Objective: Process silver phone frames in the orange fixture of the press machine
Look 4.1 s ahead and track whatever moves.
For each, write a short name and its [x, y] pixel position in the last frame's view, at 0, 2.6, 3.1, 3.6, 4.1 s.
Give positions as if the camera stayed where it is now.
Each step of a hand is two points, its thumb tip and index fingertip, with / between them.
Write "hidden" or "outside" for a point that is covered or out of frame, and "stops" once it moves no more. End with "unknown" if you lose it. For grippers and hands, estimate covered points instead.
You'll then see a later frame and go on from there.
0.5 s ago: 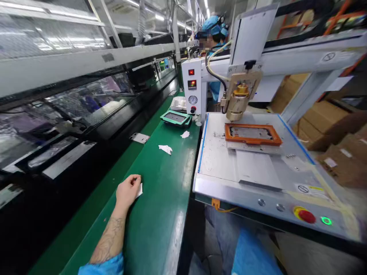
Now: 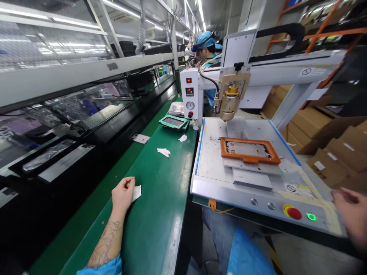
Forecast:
silver phone frame: [248, 149] [231, 153] [159, 190] stops
silver phone frame: hidden [59, 221] [58, 213] [74, 200] [112, 250]
left hand: [134, 179]/[134, 179] [121, 184]/[122, 183] [93, 198]/[65, 201] [90, 196]/[57, 198] [118, 261]/[96, 245]

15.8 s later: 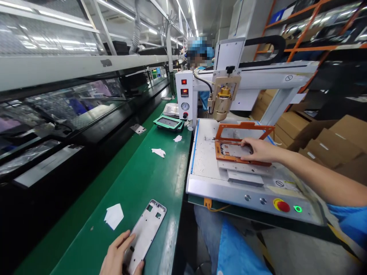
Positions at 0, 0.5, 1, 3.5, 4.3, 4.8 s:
silver phone frame: [236, 150] [242, 146] [149, 178] [153, 177] stops
silver phone frame: hidden [144, 235] [145, 235] [232, 145] stops
right hand: [242, 157]/[242, 149] [243, 155]/[250, 143] [156, 186]/[156, 175] [282, 187]/[285, 184] [295, 209]/[322, 211] [175, 203]/[170, 183]

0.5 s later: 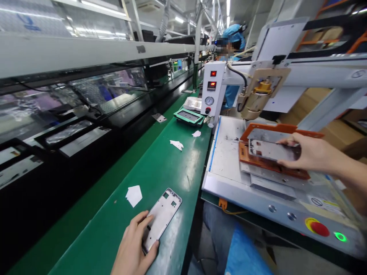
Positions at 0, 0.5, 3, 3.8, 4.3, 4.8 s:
silver phone frame: [272, 151] [166, 167] stops
silver phone frame: [161, 219] [161, 219] [267, 148] stops
right hand: [273, 161]/[284, 149] [172, 177]/[173, 166] [321, 205]/[324, 203] [332, 233]/outside [191, 196]/[187, 176] [182, 175]/[185, 154]

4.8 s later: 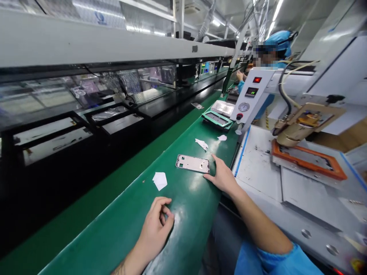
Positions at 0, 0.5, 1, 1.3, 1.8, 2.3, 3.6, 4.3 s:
silver phone frame: [193, 163] [195, 167] [193, 170] [190, 168] [185, 151] [178, 126] stops
silver phone frame: hidden hidden hidden hidden [4, 248] [4, 248] hidden [58, 209]
left hand: [171, 212]/[171, 203] [171, 213]/[172, 204] [172, 214]/[173, 204] [171, 214]/[172, 205] [171, 213]/[172, 204] [171, 213]/[172, 204] [174, 214]/[171, 216] [77, 211]/[60, 213]
right hand: [205, 174]/[211, 155] [200, 177]/[206, 164] [199, 179]/[205, 164] [196, 179]/[202, 161] [188, 158]/[196, 144] [180, 150]/[181, 143] [174, 172]/[179, 176] [181, 181]/[186, 186]

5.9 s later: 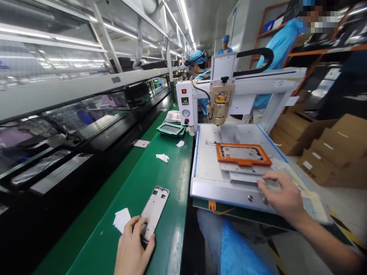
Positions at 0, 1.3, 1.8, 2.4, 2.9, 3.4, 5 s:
silver phone frame: [242, 154] [238, 151] [172, 175] [168, 171] stops
silver phone frame: [153, 212] [151, 213] [144, 211] [154, 211] [231, 157] [237, 152] [242, 154]
left hand: [151, 231]/[146, 219] [147, 231]/[144, 219] [145, 229]/[139, 216] [137, 231]/[130, 225] [135, 232]/[125, 227] [136, 231]/[126, 226] [137, 234]/[128, 227]
right hand: [256, 181]/[260, 182] [246, 155]/[253, 146] [178, 184]/[180, 173] [152, 232]/[155, 209] [235, 166]/[226, 150] [245, 158]/[232, 142] [299, 207]/[315, 208]

